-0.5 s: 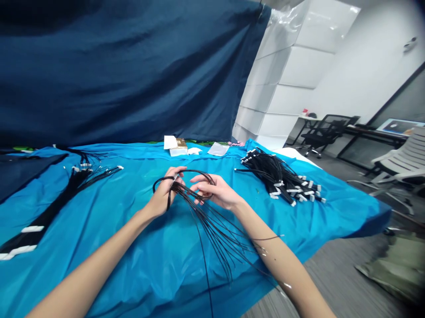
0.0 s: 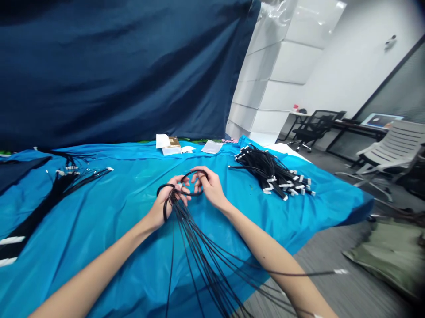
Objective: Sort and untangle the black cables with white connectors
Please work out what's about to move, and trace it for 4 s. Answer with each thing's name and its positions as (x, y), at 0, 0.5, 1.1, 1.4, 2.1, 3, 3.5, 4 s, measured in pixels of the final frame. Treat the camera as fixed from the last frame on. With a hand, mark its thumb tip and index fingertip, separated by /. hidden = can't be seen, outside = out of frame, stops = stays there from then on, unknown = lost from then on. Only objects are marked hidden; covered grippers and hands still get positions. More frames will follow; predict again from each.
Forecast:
black cable bundle with white connectors: (178, 198) (182, 205) (175, 202) (172, 204) (174, 206) (137, 201) (156, 195) (164, 200)
left hand: (182, 187)/(187, 180) (194, 201)/(194, 202) (181, 193)/(187, 188) (177, 190)/(182, 184) (179, 193)/(184, 187) unknown
right hand: (198, 173)/(191, 171) (199, 175)/(192, 171) (198, 181)/(198, 168) (181, 205)/(175, 202) (181, 208)/(174, 207) (134, 193)/(130, 191) (167, 197)/(162, 193) (168, 202)/(164, 199)

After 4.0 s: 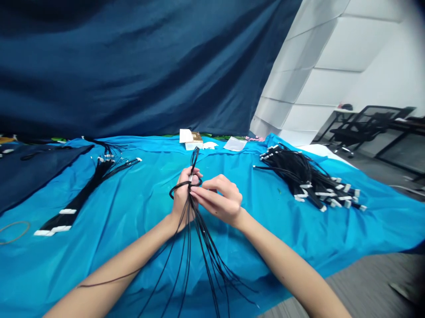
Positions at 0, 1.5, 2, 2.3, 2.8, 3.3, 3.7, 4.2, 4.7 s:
black cable bundle with white connectors: (191, 193) (203, 205) (191, 192) (191, 192) (192, 193) (194, 192) (192, 192) (194, 192) (198, 197)
right hand: (196, 195)/(193, 192) (179, 207)/(181, 198) (206, 186)/(200, 182) (199, 196)/(196, 192) (199, 196)/(195, 194) (199, 194)/(195, 193) (211, 183)/(206, 180) (259, 144)/(254, 138) (213, 178)/(212, 178)

